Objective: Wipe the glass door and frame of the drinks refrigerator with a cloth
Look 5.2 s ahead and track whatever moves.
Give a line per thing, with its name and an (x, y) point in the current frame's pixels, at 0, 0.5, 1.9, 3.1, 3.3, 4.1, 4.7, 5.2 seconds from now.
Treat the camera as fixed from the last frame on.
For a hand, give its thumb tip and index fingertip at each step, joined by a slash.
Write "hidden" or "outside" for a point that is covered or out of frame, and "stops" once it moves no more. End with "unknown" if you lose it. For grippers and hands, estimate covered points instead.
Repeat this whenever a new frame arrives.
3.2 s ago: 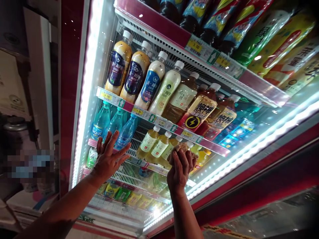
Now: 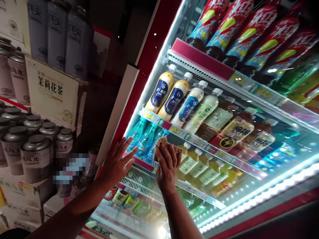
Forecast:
crumpled tan cloth: (165, 149) (166, 144) (146, 131) (133, 112) (132, 117) (145, 129) (156, 138) (165, 143)
left hand: (132, 158)/(139, 147) (134, 151)/(136, 137) (127, 155)/(121, 134) (127, 154)/(117, 133) (132, 146)/(120, 124) (136, 139)/(132, 118) (139, 143)/(145, 125) (141, 147)/(143, 127)
right hand: (159, 159)/(155, 150) (161, 158)/(154, 147) (137, 144)/(135, 132) (123, 126)/(121, 113) (123, 129)/(121, 116) (139, 141)/(136, 129) (152, 149)/(149, 137) (159, 155)/(157, 143)

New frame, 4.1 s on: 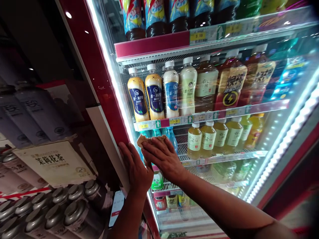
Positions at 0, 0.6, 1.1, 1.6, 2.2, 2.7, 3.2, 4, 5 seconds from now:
crumpled tan cloth: (149, 143) (163, 143) (174, 142) (190, 142) (207, 138) (210, 142) (217, 141) (231, 140) (252, 143)
left hand: (147, 156)/(130, 144) (152, 157)/(145, 143) (157, 158)/(144, 144) (154, 158)/(146, 146) (153, 160)/(149, 148) (170, 164)/(171, 151) (172, 163)/(172, 150) (186, 164)/(187, 150) (192, 162)/(197, 151)
right hand: (151, 157)/(141, 149) (167, 156)/(157, 147) (176, 156)/(167, 147) (191, 155)/(182, 147) (203, 150)/(201, 141) (207, 153)/(203, 146) (213, 151)/(211, 144) (225, 151)/(221, 144) (246, 151)/(244, 143)

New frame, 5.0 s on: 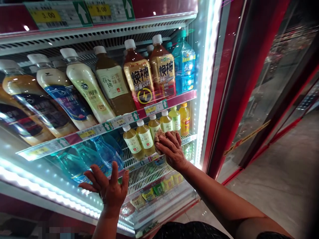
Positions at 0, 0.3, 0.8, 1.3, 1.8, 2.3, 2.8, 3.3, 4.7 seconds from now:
crumpled tan cloth: (164, 139) (168, 129) (170, 129) (176, 129) (185, 126) (194, 122) (198, 125) (205, 123) (217, 104)
left hand: (126, 170)/(114, 163) (126, 170)/(116, 164) (127, 172)/(119, 165) (128, 173)/(118, 166) (143, 165)/(135, 157) (156, 157)/(152, 146) (155, 157)/(152, 146) stops
right hand: (163, 147)/(156, 142) (166, 138)/(161, 133) (169, 137)/(164, 130) (174, 135)/(171, 128) (183, 134)/(179, 127) (191, 130)/(188, 123) (196, 131)/(193, 124) (203, 129)/(197, 124) (212, 111)/(215, 100)

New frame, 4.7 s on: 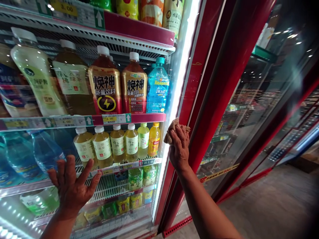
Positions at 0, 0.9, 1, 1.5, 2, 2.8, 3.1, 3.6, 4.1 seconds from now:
crumpled tan cloth: (175, 133) (173, 129) (171, 134) (167, 131) (163, 129) (150, 135) (147, 130) (137, 136) (129, 140)
left hand: (98, 172)/(91, 161) (98, 171)/(91, 162) (97, 172)/(91, 162) (84, 165)/(67, 153) (86, 164)/(70, 149) (87, 166)/(68, 151) (84, 167)/(65, 152) (80, 170)/(63, 155) (53, 166)/(16, 150)
right hand: (172, 138)/(172, 129) (171, 137)/(170, 127) (169, 139)/(168, 130) (165, 137)/(163, 129) (160, 137)/(156, 129) (149, 142)/(141, 135) (145, 139)/(139, 131) (137, 144)/(128, 136) (131, 146)/(120, 138)

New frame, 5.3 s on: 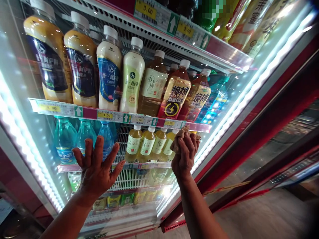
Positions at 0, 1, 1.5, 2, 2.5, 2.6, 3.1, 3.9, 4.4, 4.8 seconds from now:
crumpled tan cloth: (185, 140) (165, 143) (163, 143) (159, 139) (160, 135) (156, 134) (145, 137) (148, 133) (136, 141) (126, 140)
left hand: (123, 160)/(119, 144) (116, 161)/(119, 148) (94, 153)/(87, 137) (90, 152)/(79, 134) (89, 154)/(76, 137) (89, 154)/(76, 137) (87, 153)/(77, 137) (85, 153)/(82, 134) (86, 154)/(73, 141) (83, 155)/(67, 143)
right hand: (177, 148)/(177, 140) (160, 152)/(157, 143) (158, 150)/(154, 141) (152, 147)/(152, 137) (150, 144)/(149, 133) (148, 143)/(148, 133) (139, 145)/(135, 137) (140, 147)/(136, 135) (132, 150)/(123, 139) (123, 150)/(113, 138)

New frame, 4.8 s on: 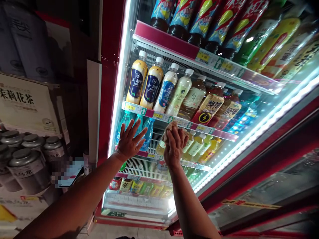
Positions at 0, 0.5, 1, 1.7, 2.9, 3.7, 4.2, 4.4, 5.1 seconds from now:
crumpled tan cloth: (174, 133) (168, 133) (161, 131) (159, 122) (143, 124) (134, 120) (127, 118) (131, 109) (118, 104)
left hand: (144, 139)/(147, 129) (138, 135)/(138, 121) (136, 135)/(136, 121) (131, 135)/(134, 123) (129, 136)/(124, 119) (125, 140)/(118, 120) (121, 143)/(113, 120) (120, 142)/(111, 120) (118, 136)/(102, 113)
right hand: (169, 141)/(169, 131) (164, 139)/(162, 129) (158, 137)/(155, 127) (154, 132)/(151, 121) (141, 132)/(136, 120) (130, 130)/(125, 117) (121, 128)/(118, 117) (125, 122)/(121, 110) (117, 116)/(108, 104)

